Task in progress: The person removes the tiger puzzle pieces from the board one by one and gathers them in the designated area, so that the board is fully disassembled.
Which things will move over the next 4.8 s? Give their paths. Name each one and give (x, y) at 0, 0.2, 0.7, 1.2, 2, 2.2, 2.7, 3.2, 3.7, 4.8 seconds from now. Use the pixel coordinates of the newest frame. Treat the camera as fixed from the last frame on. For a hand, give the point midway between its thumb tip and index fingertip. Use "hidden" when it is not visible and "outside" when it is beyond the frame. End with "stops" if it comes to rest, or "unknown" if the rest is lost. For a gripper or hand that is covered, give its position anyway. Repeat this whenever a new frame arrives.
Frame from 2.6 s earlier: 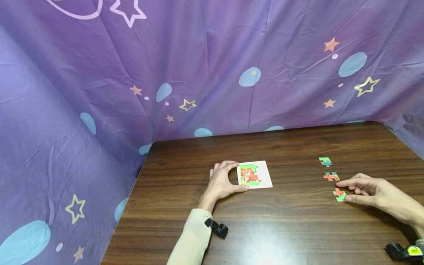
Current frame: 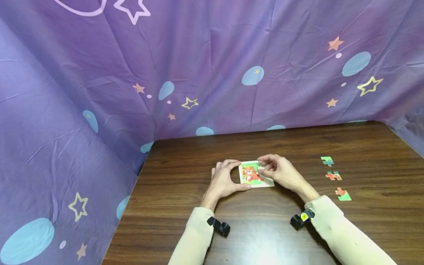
mostly green edge puzzle piece: (254, 166) (254, 166) (254, 166) (254, 167) (255, 167) (255, 167) (255, 166) (254, 166) (254, 166) (296, 147)
right hand: (263, 166) (263, 168) (263, 170) (262, 170) (263, 170) (263, 171) (263, 170) (260, 165) (261, 165) (302, 147)

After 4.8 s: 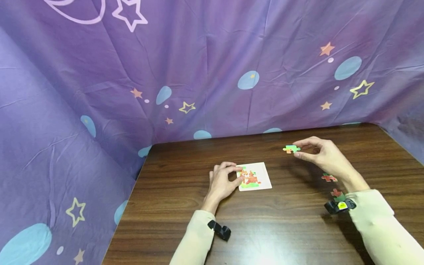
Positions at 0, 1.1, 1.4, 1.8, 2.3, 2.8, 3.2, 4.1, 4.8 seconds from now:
mostly green edge puzzle piece: (291, 149) (299, 161) (300, 162) stops
right hand: (298, 149) (304, 159) (305, 161) (306, 163) (305, 161) (305, 160) (305, 156) (269, 153) (257, 171)

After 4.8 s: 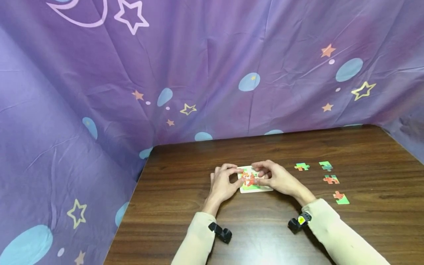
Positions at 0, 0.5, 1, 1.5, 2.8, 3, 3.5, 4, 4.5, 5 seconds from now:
orange center puzzle piece: (253, 179) (253, 178) (253, 178) (253, 177) (254, 176) (255, 174) (269, 163) (304, 160) (307, 174) (308, 179)
right hand: (258, 173) (258, 177) (258, 177) (258, 176) (259, 172) (260, 171) (274, 160) (308, 157) (312, 171) (311, 175)

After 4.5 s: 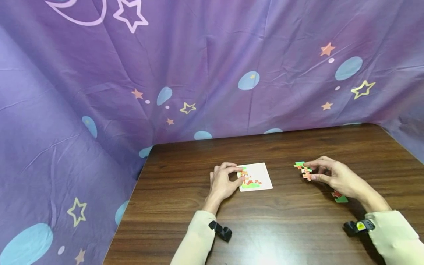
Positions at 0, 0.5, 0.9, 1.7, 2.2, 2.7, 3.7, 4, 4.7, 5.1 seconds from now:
right hand: (311, 170) (310, 174) (310, 174) (311, 172) (306, 165) (273, 168) (259, 183) stops

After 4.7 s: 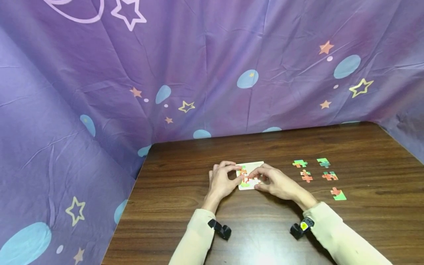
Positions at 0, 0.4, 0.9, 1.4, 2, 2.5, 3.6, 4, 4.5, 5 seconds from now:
orange and green edge puzzle piece: (253, 182) (253, 182) (253, 181) (255, 178) (276, 169) (316, 165) (312, 192) stops
right hand: (257, 181) (258, 181) (258, 178) (260, 176) (280, 167) (318, 164) (314, 190) (314, 191) (315, 186) (308, 168)

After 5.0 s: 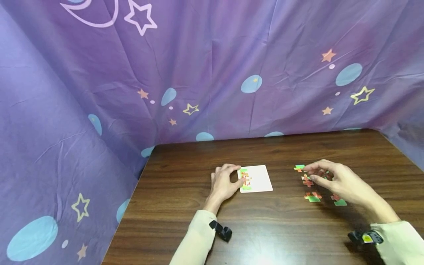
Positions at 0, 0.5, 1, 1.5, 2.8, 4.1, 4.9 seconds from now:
light green corner puzzle piece: (244, 172) (244, 172) (244, 172) (244, 172) (243, 170) (245, 169) (279, 151)
right hand: (310, 172) (278, 162) (258, 168) (253, 175) (252, 173) (254, 168) (285, 151)

